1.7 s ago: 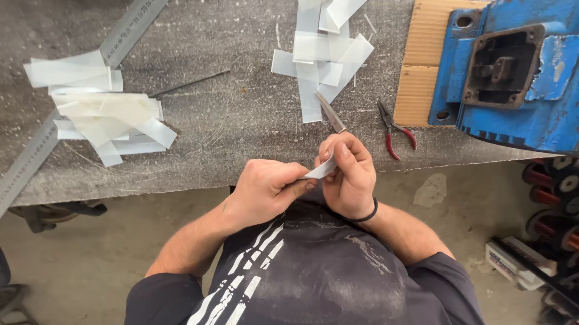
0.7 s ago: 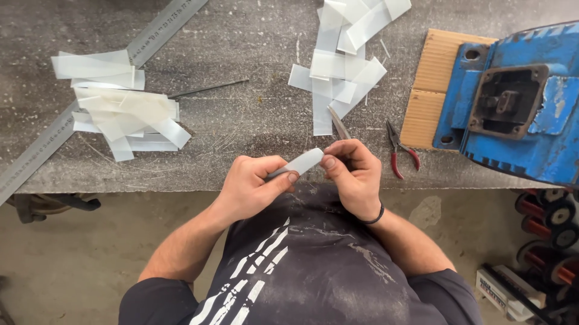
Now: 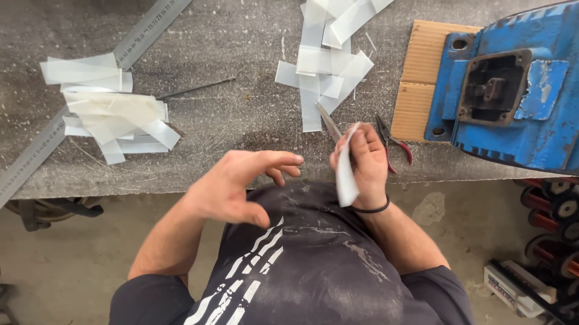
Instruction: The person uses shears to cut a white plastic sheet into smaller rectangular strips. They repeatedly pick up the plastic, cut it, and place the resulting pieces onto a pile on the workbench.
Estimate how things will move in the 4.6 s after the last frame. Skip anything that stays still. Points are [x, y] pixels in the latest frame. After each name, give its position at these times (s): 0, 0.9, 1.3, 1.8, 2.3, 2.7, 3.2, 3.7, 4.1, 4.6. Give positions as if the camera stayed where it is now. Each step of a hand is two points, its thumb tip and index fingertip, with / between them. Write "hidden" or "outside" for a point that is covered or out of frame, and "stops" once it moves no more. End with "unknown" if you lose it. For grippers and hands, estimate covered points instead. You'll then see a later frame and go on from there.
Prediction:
brass-handled shears: [336, 134] [349, 154] [360, 159] [407, 182] [296, 166] [288, 170] [286, 167] [280, 171] stops
white plastic strip: [345, 167] [282, 151] [284, 144] [261, 142] [246, 151] [249, 153] [253, 148] [251, 152] stops
left hand: [284, 221]/[299, 161] [306, 144]/[303, 146] [305, 141]/[300, 150] [286, 136]/[285, 136] [274, 135]/[269, 147] [278, 142]/[275, 148] [281, 137]/[278, 141] [274, 141]/[276, 141] [273, 146]/[275, 143] [272, 140]/[272, 148]
right hand: [361, 133]/[351, 133] [360, 185]/[366, 173] [377, 184]/[383, 177] [398, 182]/[402, 182] [306, 197]/[313, 176] [310, 214]/[308, 177] [306, 209]/[307, 175] [307, 210]/[306, 175] stops

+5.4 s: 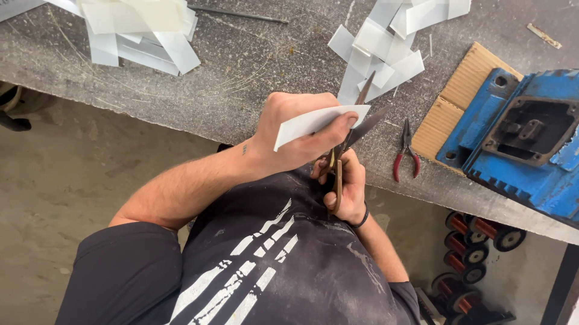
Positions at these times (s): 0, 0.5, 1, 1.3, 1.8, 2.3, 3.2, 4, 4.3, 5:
right hand: [329, 198]/[326, 163] [332, 197]/[327, 163] [330, 194]/[327, 160] [335, 198]/[327, 161] [335, 197]/[328, 161] [333, 198]/[326, 161] [334, 197]/[326, 161] [328, 191]/[328, 163] [325, 187]/[329, 163] [333, 191]/[330, 163]

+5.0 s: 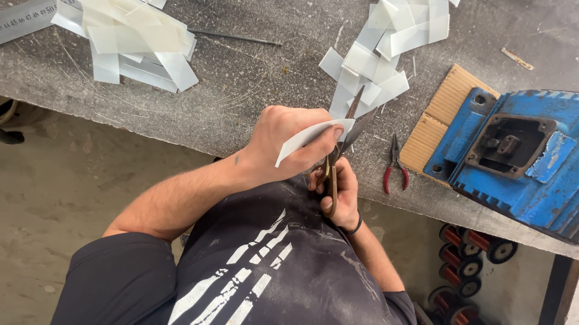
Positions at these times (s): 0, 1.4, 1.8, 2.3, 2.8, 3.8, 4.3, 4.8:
brass-handled shears: [334, 154] [341, 154] [353, 151] [346, 156] [381, 148] [442, 112] stops
white plastic strip: [312, 135] [308, 133] [203, 69] [58, 7] stops
white plastic strip: [344, 97] [344, 97] [344, 97] [344, 97] [344, 97] [317, 135] [315, 131] [300, 128]
white plastic strip: [349, 76] [349, 76] [349, 76] [349, 76] [349, 76] [318, 129] [340, 129] [374, 120]
left hand: [337, 129]/[328, 136] [336, 130]/[329, 136] [234, 75]/[232, 84] [268, 136]/[262, 128] [333, 96]/[342, 52] [278, 166]/[293, 135] [275, 171]/[288, 151] [262, 167]/[280, 148]
right hand: [325, 201]/[322, 174] [325, 200]/[328, 175] [345, 197]/[338, 169] [337, 188]/[339, 170] [347, 181]/[356, 179] [309, 164]/[336, 145] [360, 114]/[371, 110] [327, 139]/[339, 123]

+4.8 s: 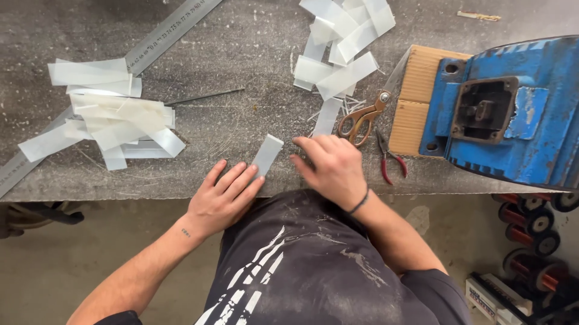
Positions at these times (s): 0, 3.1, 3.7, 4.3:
brass-handled shears: [381, 100] [381, 100] [381, 100] [351, 109]
white plastic strip: [265, 158] [254, 187] [238, 166] [248, 169]
left hand: [253, 199]/[260, 178] [247, 208]/[250, 210] [259, 150]/[264, 159] [271, 152]/[266, 157]
right hand: [292, 158]/[297, 141] [271, 175]/[274, 164] [319, 150]/[331, 133] [336, 144]/[355, 140]

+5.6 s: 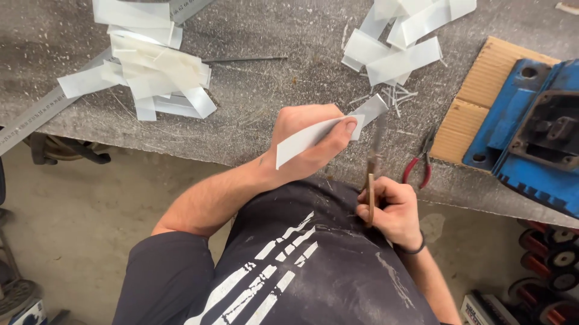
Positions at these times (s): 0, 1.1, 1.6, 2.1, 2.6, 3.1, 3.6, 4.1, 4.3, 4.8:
brass-handled shears: [373, 164] [348, 157] stops
left hand: [352, 123]/[345, 132] [348, 121]/[341, 129] [347, 124]/[343, 128] [344, 121]/[343, 126] [341, 121]/[335, 128] [341, 122]/[333, 130] stops
right hand: [359, 211]/[363, 200] [342, 214]/[342, 183] [343, 211]/[342, 180] [344, 209]/[338, 178] [342, 207]/[336, 176] [342, 206]/[336, 177] [338, 204]/[337, 180] [335, 203]/[337, 181] [334, 202]/[337, 181] [333, 196]/[338, 181]

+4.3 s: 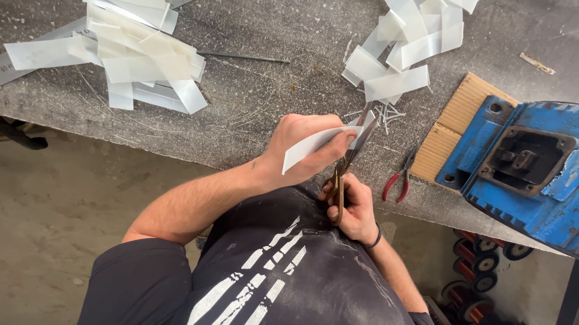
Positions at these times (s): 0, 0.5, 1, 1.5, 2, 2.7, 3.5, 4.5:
brass-handled shears: [343, 164] [342, 164] [347, 163] [378, 156] [358, 146] [406, 148] [433, 157] [447, 171]
white plastic strip: [319, 142] [318, 142] [314, 145] [178, 124] hidden hidden hidden hidden
white plastic strip: [359, 124] [359, 124] [359, 124] [359, 124] [359, 124] [359, 124] [338, 133] [334, 115]
left hand: [350, 135]/[343, 141] [351, 134]/[341, 141] [348, 140]/[335, 148] [209, 137]/[204, 128] [195, 219]/[181, 178] [350, 286]/[370, 264] [324, 159]/[344, 137] [336, 157]/[342, 143]
right hand: [327, 210]/[328, 190] [325, 205]/[328, 189] [328, 203]/[331, 188] [348, 196]/[353, 177] [338, 180]/[339, 171] [383, 183]/[380, 166] [399, 180]/[405, 180] [345, 159]/[351, 155]

